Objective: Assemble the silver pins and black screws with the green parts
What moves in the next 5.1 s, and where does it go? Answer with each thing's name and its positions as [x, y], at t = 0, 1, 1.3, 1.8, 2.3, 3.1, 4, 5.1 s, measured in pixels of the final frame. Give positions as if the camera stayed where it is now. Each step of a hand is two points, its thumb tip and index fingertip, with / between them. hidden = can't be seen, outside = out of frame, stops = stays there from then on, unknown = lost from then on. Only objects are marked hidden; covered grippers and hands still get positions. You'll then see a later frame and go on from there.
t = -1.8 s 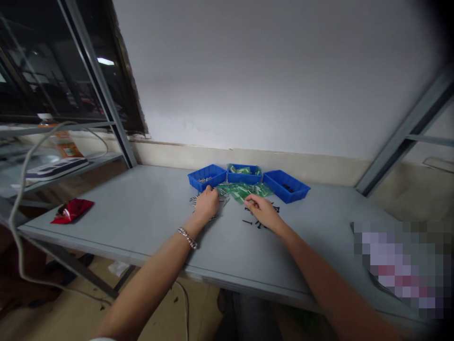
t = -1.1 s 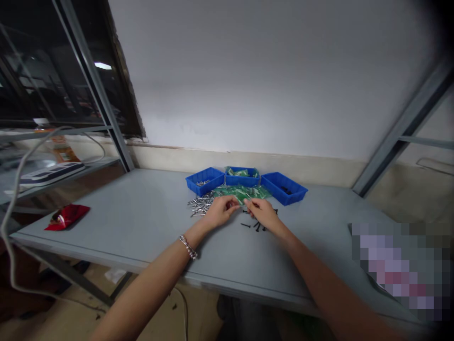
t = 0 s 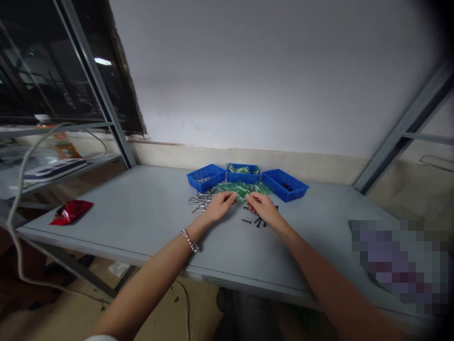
silver pin: [237, 197] [239, 199] [240, 201] [197, 173] hidden hidden hidden hidden
left hand: [237, 194]/[236, 206] [240, 196]/[235, 207] [241, 199]/[237, 209] [198, 174]/[199, 177] [214, 189]/[214, 188] [243, 206]/[243, 207] [236, 194]/[237, 207] [240, 196]/[237, 211]
right hand: [246, 195]/[248, 205] [246, 195]/[249, 201] [246, 194]/[247, 199] [342, 206]/[355, 209] [337, 198]/[344, 194] [246, 199]/[246, 209] [250, 199]/[250, 205] [251, 201]/[248, 201]

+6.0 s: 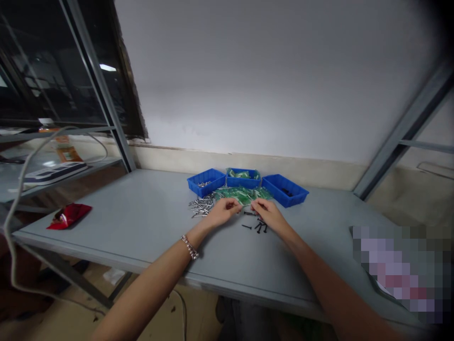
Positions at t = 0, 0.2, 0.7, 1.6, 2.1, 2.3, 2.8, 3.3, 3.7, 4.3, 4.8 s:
silver pin: [241, 206] [238, 202] [238, 201] [238, 202] [238, 203] [240, 207] [239, 203] [238, 204] [235, 201] [194, 184] [203, 184]
left hand: [243, 207]/[240, 213] [240, 203]/[237, 209] [239, 201]/[236, 209] [239, 204]/[236, 210] [239, 205]/[237, 211] [242, 208]/[239, 214] [240, 206]/[238, 208] [238, 205]/[237, 207] [235, 203]/[234, 206] [199, 182]/[200, 189] [204, 185]/[203, 185]

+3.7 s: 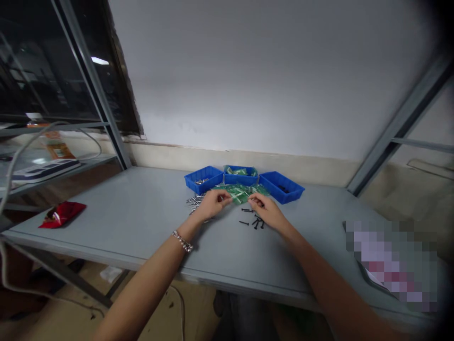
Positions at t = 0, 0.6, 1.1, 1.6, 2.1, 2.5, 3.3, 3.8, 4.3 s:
silver pin: [232, 198] [191, 181] [200, 181] hidden hidden hidden hidden hidden hidden
left hand: [232, 199]/[232, 202] [196, 180]/[197, 186] [201, 182]/[200, 182] [207, 197]/[205, 199] [235, 205]/[234, 206] [238, 209]/[236, 206] [236, 198]/[234, 207] stops
right hand: [250, 201]/[248, 203] [251, 202]/[249, 201] [251, 202]/[249, 202] [250, 204]/[249, 207] [249, 202]/[248, 210] [248, 202]/[250, 212] [246, 206]/[245, 212] stops

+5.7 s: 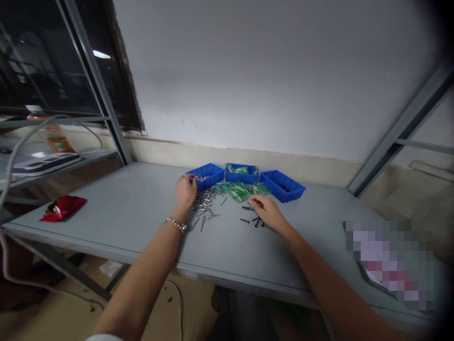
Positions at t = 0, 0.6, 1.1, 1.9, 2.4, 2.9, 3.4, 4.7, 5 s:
silver pin: hidden hidden [223, 192] [239, 198] [237, 199] [237, 201] stops
left hand: [195, 177]/[195, 177] [206, 201]/[210, 201] [222, 195]/[223, 196] [241, 200]/[238, 200] [238, 199]/[235, 208] [238, 199]/[234, 208] [238, 201]/[234, 209] [237, 202]/[234, 205] [238, 206]/[235, 209]

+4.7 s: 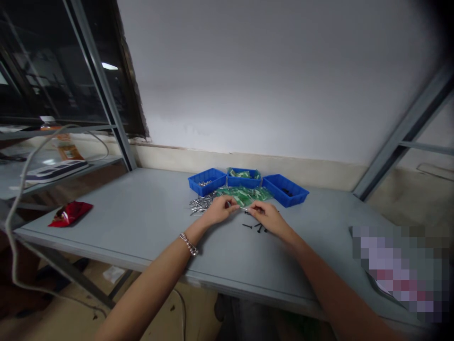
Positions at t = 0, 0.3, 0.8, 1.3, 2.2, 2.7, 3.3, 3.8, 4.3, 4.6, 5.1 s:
silver pin: [239, 207] [240, 210] [240, 210] [242, 211] [240, 209] [240, 208] [241, 206] [239, 206] [203, 181] [195, 181] hidden
thin pale stick: [247, 209] [250, 208] [250, 208] [250, 207] [251, 206] [251, 206] [250, 205] [248, 208] [253, 200] stops
left hand: [240, 207]/[237, 210] [241, 211]/[238, 214] [242, 213]/[239, 215] [242, 214]/[240, 218] [241, 214]/[240, 213] [242, 210]/[239, 213] [241, 208]/[239, 210] [239, 208]/[238, 210] [204, 180]/[205, 182] [196, 181]/[196, 181] [202, 183]/[201, 179]
right hand: [249, 209]/[251, 215] [250, 208]/[253, 214] [250, 207]/[253, 214] [251, 206]/[255, 213] [252, 206]/[252, 210] [252, 206]/[253, 208] [251, 205]/[253, 212] [250, 209]/[250, 213] [253, 204]/[252, 206] stops

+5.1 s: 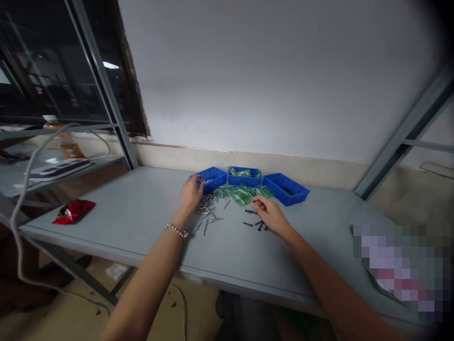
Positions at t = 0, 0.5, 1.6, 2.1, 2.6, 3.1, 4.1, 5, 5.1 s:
silver pin: hidden hidden [238, 199] [239, 199] [240, 201] [241, 202] [240, 201] [198, 181] [197, 182]
left hand: [203, 182]/[202, 177] [213, 203]/[211, 203] [239, 199]/[236, 201] [239, 199]/[237, 203] [241, 201]/[238, 202] [242, 202]/[239, 206] [240, 201]/[238, 206] [199, 180]/[199, 182] [199, 182]/[199, 182]

